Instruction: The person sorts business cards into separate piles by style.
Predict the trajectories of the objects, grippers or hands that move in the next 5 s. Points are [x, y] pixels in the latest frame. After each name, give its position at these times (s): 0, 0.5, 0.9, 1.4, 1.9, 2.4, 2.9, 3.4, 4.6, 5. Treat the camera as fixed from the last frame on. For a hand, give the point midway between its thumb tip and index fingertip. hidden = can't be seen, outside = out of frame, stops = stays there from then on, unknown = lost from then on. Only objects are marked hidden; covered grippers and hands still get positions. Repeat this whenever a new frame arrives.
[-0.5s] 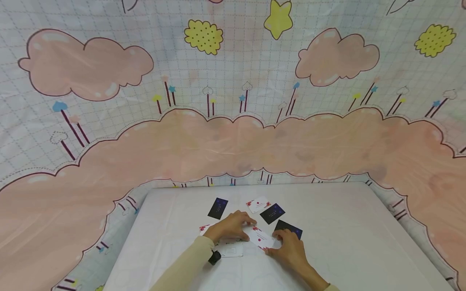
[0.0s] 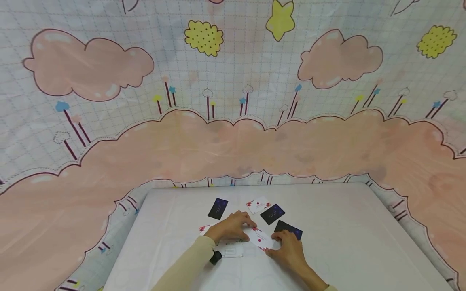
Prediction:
white business card with red flowers: [261, 239] [260, 240] [262, 241] [264, 242] [259, 234] [248, 229] [243, 230] [244, 233] stops
left hand: [249, 234] [249, 235] [249, 236] [250, 235] [245, 229] [234, 227] [230, 229] [230, 232] [208, 229] [200, 232]
right hand: [264, 245] [264, 246] [265, 247] [267, 246] [262, 237] [252, 230] [247, 230] [247, 232] [231, 223] [223, 225]

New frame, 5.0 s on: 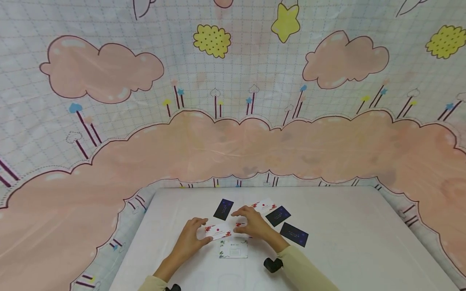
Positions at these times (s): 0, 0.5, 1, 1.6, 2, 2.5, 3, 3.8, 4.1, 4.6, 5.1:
white business card with red flowers: [218, 230] [219, 232] [218, 232] [218, 231] [218, 227] [222, 221] [233, 219] [247, 224] [248, 227] [249, 229] [248, 232]
left hand: [205, 229] [204, 234] [204, 235] [204, 235] [204, 231] [206, 224] [217, 220] [231, 225] [233, 227] [234, 230] [234, 232]
right hand: [228, 223] [224, 227] [223, 228] [223, 228] [223, 226] [227, 219] [238, 218] [251, 224] [253, 228] [254, 229] [253, 232]

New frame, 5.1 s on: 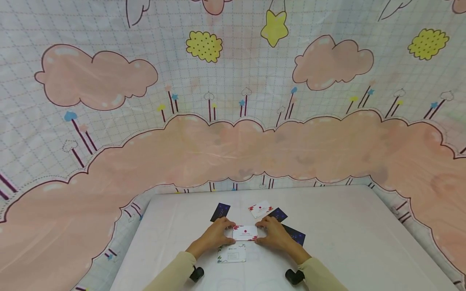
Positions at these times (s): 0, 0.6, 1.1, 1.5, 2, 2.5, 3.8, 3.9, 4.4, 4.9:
left hand: [231, 233] [230, 233] [227, 225] [228, 216] [241, 206] [245, 207] [249, 212] stops
right hand: [250, 233] [251, 233] [252, 227] [257, 215] [264, 204] stops

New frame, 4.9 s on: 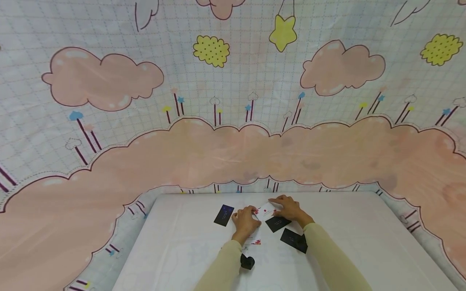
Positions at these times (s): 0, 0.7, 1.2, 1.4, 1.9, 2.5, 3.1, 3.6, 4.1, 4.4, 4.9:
white business card with red flowers: [265, 212] [265, 210] [265, 206] [264, 205] [264, 207] [261, 208] [254, 217] [251, 227] [250, 233] stops
left hand: [253, 216] [253, 213] [253, 208] [253, 207] [252, 209] [248, 209] [241, 217] [236, 227] [236, 234] stops
right hand: [266, 207] [266, 207] [267, 203] [267, 202] [267, 204] [265, 207] [260, 217] [256, 228] [256, 234] stops

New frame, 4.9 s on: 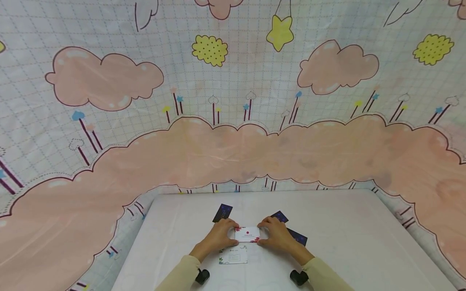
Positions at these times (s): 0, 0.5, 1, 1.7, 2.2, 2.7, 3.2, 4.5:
left hand: [234, 234] [234, 236] [233, 236] [232, 242] [232, 241] [231, 238] [231, 228] [277, 232]
right hand: [252, 234] [252, 236] [254, 238] [252, 242] [252, 241] [251, 238] [256, 229] [292, 235]

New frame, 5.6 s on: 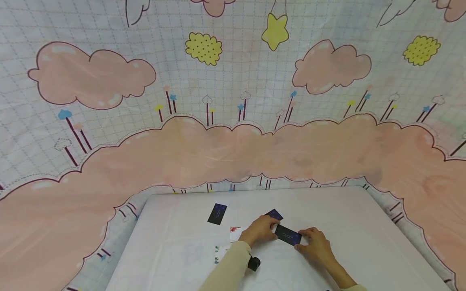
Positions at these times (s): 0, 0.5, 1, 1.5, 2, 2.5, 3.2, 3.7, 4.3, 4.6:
dark blue business card: [288, 235] [288, 235] [289, 236] [287, 234] [283, 235] [278, 240] [269, 248] [267, 251] [268, 254] [270, 259]
left hand: [273, 230] [274, 232] [274, 231] [273, 231] [269, 233] [264, 239] [254, 249] [252, 252] [253, 256] [254, 259]
right hand: [292, 239] [293, 239] [292, 240] [291, 238] [287, 237] [282, 241] [273, 248] [271, 251] [272, 255] [274, 257]

